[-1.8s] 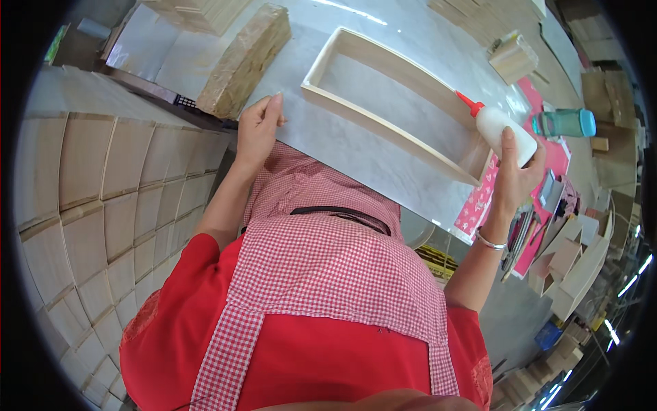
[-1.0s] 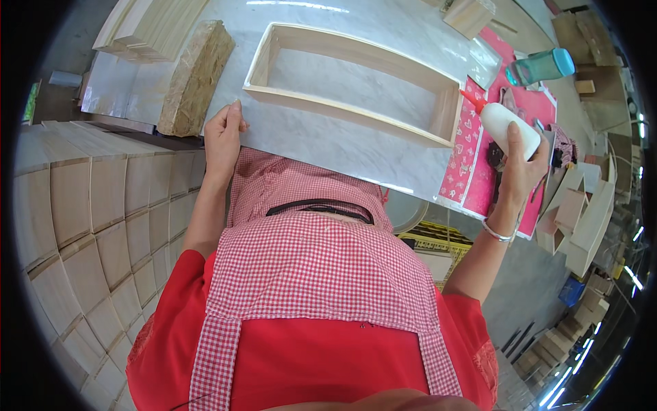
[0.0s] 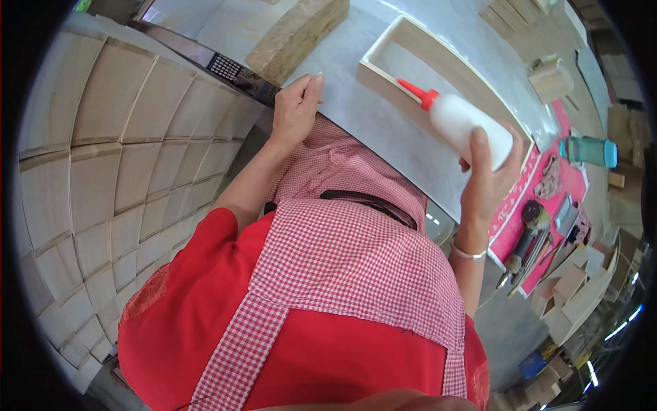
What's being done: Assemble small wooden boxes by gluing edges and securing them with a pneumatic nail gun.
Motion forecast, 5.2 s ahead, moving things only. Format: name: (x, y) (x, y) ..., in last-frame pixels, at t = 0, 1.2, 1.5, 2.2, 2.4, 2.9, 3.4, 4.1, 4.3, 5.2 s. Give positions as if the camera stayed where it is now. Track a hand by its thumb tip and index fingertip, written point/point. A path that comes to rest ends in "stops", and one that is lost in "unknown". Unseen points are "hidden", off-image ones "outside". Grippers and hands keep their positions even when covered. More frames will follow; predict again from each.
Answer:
white glue bottle with red nozzle: (467, 129) (506, 182) (518, 213) (533, 226) (543, 204) (538, 170) hidden hidden hidden hidden
thin plywood panel: hidden hidden hidden hidden hidden hidden (450, 296) (410, 290) (441, 327) (444, 92)
left hand: (322, 77)/(316, 100) (321, 77)/(311, 97) (320, 76)/(310, 97) (321, 73)/(308, 96) (320, 73)/(307, 96) (309, 73)/(302, 90) (290, 57)/(287, 65) (281, 47)/(279, 55) (298, 41)/(297, 41) (361, 71)/(353, 53)
right hand: (477, 128)/(493, 127) (514, 181)/(529, 181) (528, 212)/(536, 214) (546, 226)/(551, 230) (554, 205)/(556, 209) (533, 172)/(542, 186) (444, 262)/(445, 265) (406, 272)/(398, 294) (436, 303)/(432, 318) (493, 168)/(510, 102)

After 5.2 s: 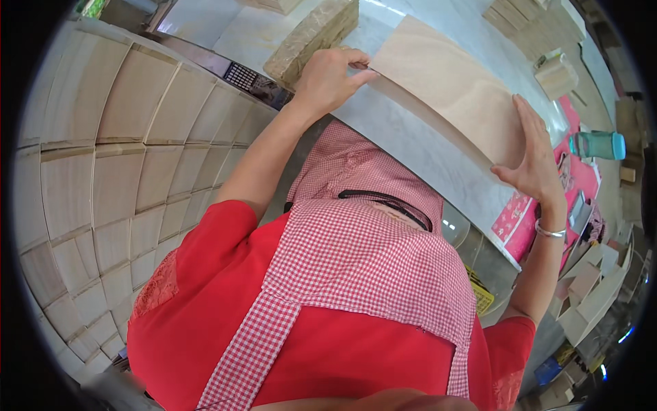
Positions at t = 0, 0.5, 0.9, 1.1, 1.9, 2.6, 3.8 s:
rectangular wooden box frame: (426, 115) (426, 115) (426, 115) (426, 115) (426, 115) (426, 115) (447, 133)
thin plywood panel: (450, 90) (458, 90) (474, 102) (478, 103) (485, 111) (445, 81) (473, 108)
yellow pneumatic nail gun: (561, 216) (561, 216) (561, 216) (561, 216) (547, 218) (560, 229) (546, 205)
left hand: (369, 75)/(360, 58) (362, 70)/(355, 57) (364, 69)/(356, 59) (364, 67)/(357, 56) (449, 103)/(462, 62) (497, 160)/(512, 125) (434, 113)/(453, 66)
right hand: (504, 164)/(516, 95) (495, 154)/(508, 96) (524, 159)/(539, 142) (517, 191)/(523, 188) (534, 231)/(553, 232) (544, 239)/(545, 244) (528, 221)/(533, 221)

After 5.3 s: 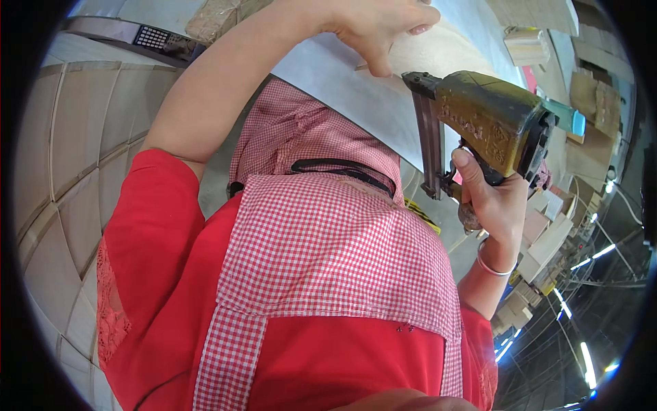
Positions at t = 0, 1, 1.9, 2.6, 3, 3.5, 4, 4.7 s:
rectangular wooden box frame: (395, 72) (411, 39) (410, 71) (407, 80) (405, 78) (400, 69) (417, 47) (417, 47)
thin plywood panel: (436, 51) (419, 29) (446, 70) (445, 80) (444, 81) (437, 72) (455, 55) (455, 55)
yellow pneumatic nail gun: (483, 125) (512, 152) (506, 181) (509, 177) (503, 185) (492, 185) (509, 204) (502, 216)
left hand: (385, 66)/(412, 28) (366, 123)/(355, 53) outside outside outside outside (483, 187)/(481, 178) (462, 224)/(464, 214)
right hand: (457, 153)/(465, 142) (485, 173)/(500, 155) (486, 197)/(497, 187) (492, 192)/(496, 185) (484, 200)/(489, 193) (470, 200)/(481, 189) (488, 204)/(491, 202) (491, 215)/(487, 214)

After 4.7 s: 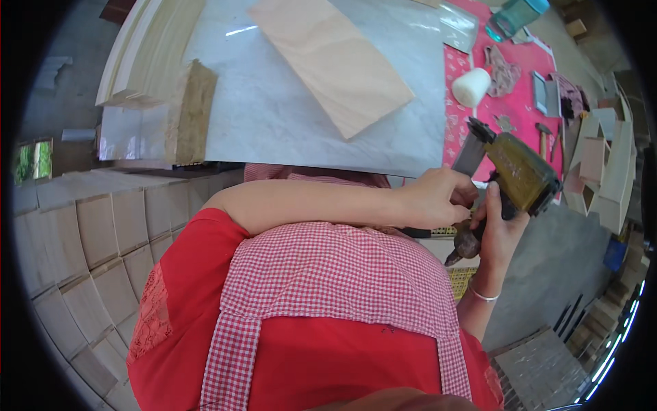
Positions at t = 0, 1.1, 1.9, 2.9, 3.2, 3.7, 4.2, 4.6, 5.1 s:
yellow pneumatic nail gun: (510, 175) (507, 148) (508, 147) (509, 150) (505, 142) (511, 143) (511, 141) (514, 141) (509, 150)
silver strip of nails: hidden (552, 97) (545, 97) (541, 105) (533, 114) (487, 140) (488, 136) (486, 134) hidden
left hand: (463, 212)/(468, 198) (443, 213)/(438, 201) (446, 209)/(441, 205) (446, 215)/(443, 206) (443, 220)/(441, 209) (437, 234)/(432, 224) (438, 235)/(430, 227) (425, 243)/(431, 206) (417, 231)/(429, 207)
right hand: (490, 182)/(490, 184) (547, 111)/(545, 120) (543, 104)/(546, 107) (541, 111)/(546, 117) (532, 130)/(534, 124) (483, 155)/(490, 148) (475, 154)/(487, 140) (487, 145)/(498, 135) (506, 162)/(503, 167)

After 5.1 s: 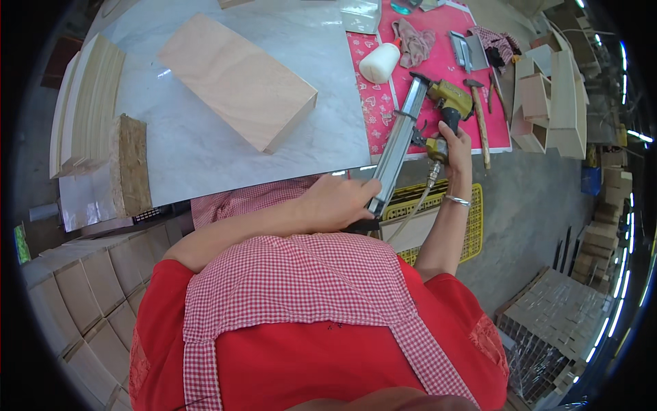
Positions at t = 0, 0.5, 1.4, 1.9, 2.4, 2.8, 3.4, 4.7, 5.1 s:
rectangular wooden box frame: (243, 87) (243, 87) (232, 122) (232, 118) (228, 120) (228, 115) (224, 108) (223, 107) (224, 102)
thin plywood panel: (238, 80) (238, 80) (226, 113) (221, 110) (218, 115) (218, 109) (217, 102) stops
yellow pneumatic nail gun: (436, 111) (488, 117) (332, 142) (328, 125) (331, 89) (328, 75) (357, 4) (332, 10) (301, 40)
left hand: (364, 218)/(369, 190) (362, 158)/(362, 141) (198, 112)/(192, 94) (216, 141)/(172, 111) (223, 176)/(175, 148) (217, 177)/(174, 146) (200, 184)/(163, 148) (201, 175)/(166, 144) (204, 167)/(169, 142)
right hand: (439, 124)/(438, 129) (466, 150)/(477, 144) (334, 173)/(331, 144) (336, 158)/(335, 137) (344, 117)/(337, 90) (339, 102)/(337, 81) (352, 21)/(365, 18) (334, 29)/(345, 23) (303, 65)/(319, 54)

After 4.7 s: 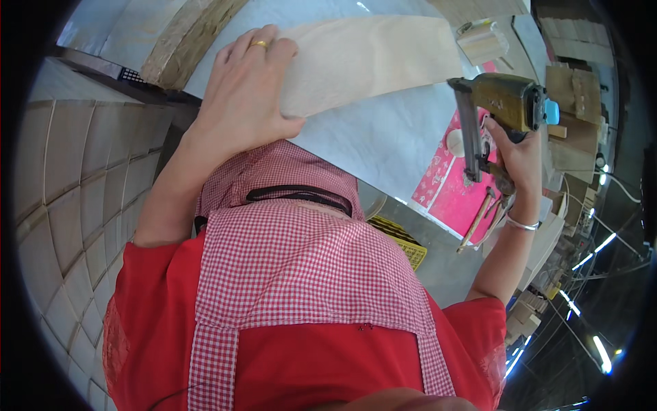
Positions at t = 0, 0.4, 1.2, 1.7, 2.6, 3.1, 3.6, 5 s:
rectangular wooden box frame: (359, 70) (361, 67) (345, 71) (334, 73) (307, 45) (353, 62) (347, 71) (353, 87)
thin plywood panel: (364, 62) (366, 61) (354, 61) (344, 60) (341, 37) (396, 56) (390, 65) (396, 85)
yellow pneumatic nail gun: (498, 108) (475, 111) (468, 118) (410, 133) (461, 151) (470, 198) (452, 174) (477, 167)
left hand: (288, 108)/(288, 47) (296, 103)/(294, 48) (305, 98)/(287, 47) (301, 111)/(285, 59) (318, 165)/(300, 98) outside outside (366, 20)/outside
right hand: (488, 121)/(492, 120) (462, 128)/(471, 127) (451, 135)/(459, 131) (387, 171)/(405, 139) (438, 176)/(456, 156) (451, 212)/(466, 198) (431, 192)/(445, 178) (458, 181)/(467, 174)

